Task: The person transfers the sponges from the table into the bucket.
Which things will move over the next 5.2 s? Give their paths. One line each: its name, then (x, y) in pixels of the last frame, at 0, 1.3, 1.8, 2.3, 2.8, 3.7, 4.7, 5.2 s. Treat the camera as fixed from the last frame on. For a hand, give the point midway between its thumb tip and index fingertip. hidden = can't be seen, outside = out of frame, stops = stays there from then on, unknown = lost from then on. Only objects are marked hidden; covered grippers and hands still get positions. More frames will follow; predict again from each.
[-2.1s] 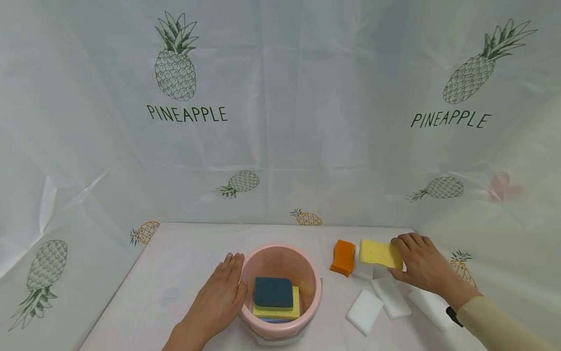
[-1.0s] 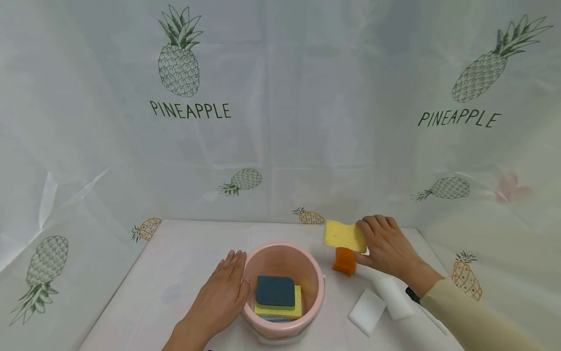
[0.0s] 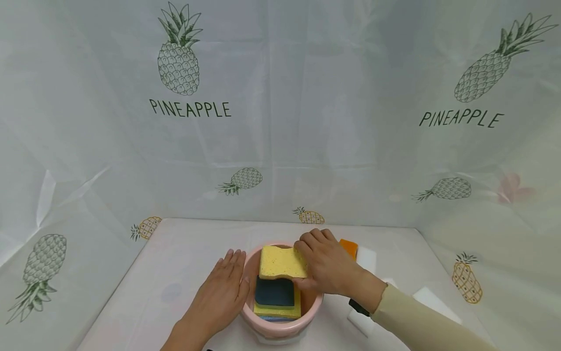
yellow sponge: (283, 263) (283, 275) (282, 286) (277, 282) stops
white foam sponge: (362, 321) (362, 321) (362, 321) (362, 321) (362, 321) (362, 321) (365, 306) (350, 258)
right hand: (295, 268) (288, 277) (288, 281) (291, 270) (315, 263) (379, 293) (374, 304) (362, 264)

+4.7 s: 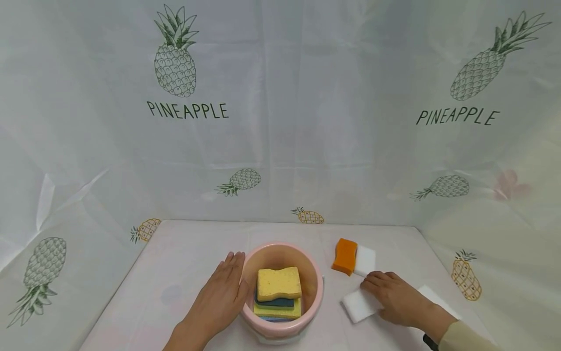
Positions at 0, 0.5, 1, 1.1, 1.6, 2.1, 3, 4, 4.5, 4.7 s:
white foam sponge: (362, 304) (348, 258) (313, 256) (302, 260) (280, 285) (277, 287) (274, 292) (277, 313) stops
right hand: (374, 303) (361, 263) (324, 263) (315, 268) (289, 291) (284, 293) (279, 296) (282, 294) (310, 269) (332, 262)

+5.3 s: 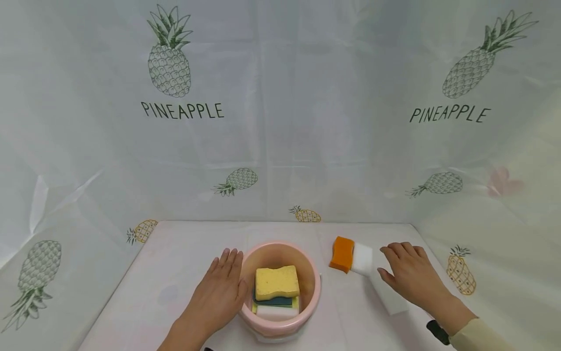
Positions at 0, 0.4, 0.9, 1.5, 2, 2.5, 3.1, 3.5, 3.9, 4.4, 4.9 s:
white foam sponge: (428, 302) (428, 302) (429, 301) (426, 288) (407, 266) (377, 249) (344, 238) (309, 242) (284, 269) (275, 282) (275, 277)
right hand: (384, 263) (428, 282) (445, 314) (443, 302) (422, 278) (390, 257) (355, 243) (318, 248) (289, 275) (282, 289) (281, 282)

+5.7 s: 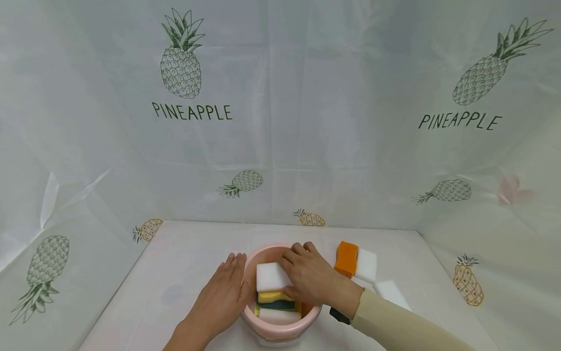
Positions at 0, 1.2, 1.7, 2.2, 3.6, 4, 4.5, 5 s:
white foam sponge: (392, 294) (392, 294) (392, 294) (392, 294) (393, 300) (396, 292) (383, 278) (363, 255)
right hand: (280, 281) (293, 264) (317, 253) (365, 256) (407, 317) (410, 306) (398, 288) (374, 262)

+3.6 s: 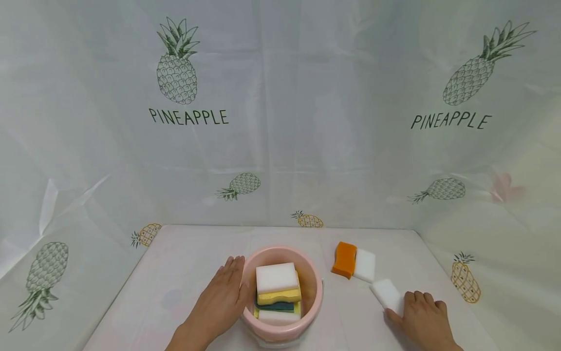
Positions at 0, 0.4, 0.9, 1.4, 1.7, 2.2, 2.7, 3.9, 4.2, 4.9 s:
white foam sponge: (389, 297) (391, 289) (379, 276) (358, 254) (338, 245) (295, 268) (280, 295) (279, 309) stops
right hand: (405, 315) (408, 304) (395, 286) (371, 261) (351, 255) (306, 276) (291, 299) (292, 294) (300, 275) (360, 248)

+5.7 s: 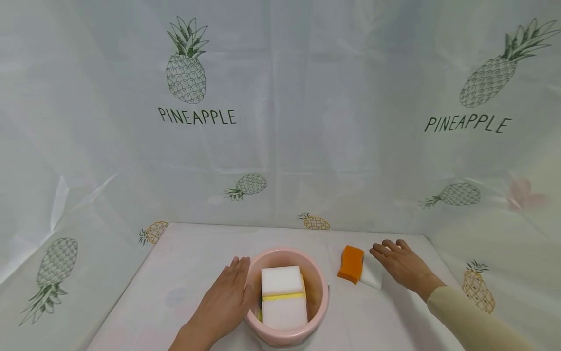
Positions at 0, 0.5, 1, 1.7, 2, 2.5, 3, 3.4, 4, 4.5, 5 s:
white foam sponge: (372, 272) (372, 273) (373, 273) (386, 253) (381, 250) (375, 247) (355, 242) (326, 241) (286, 280) (282, 295) (281, 301)
right hand: (385, 262) (378, 265) (382, 265) (402, 258) (398, 252) (392, 251) (373, 246) (344, 247) (302, 285) (297, 300) (294, 305)

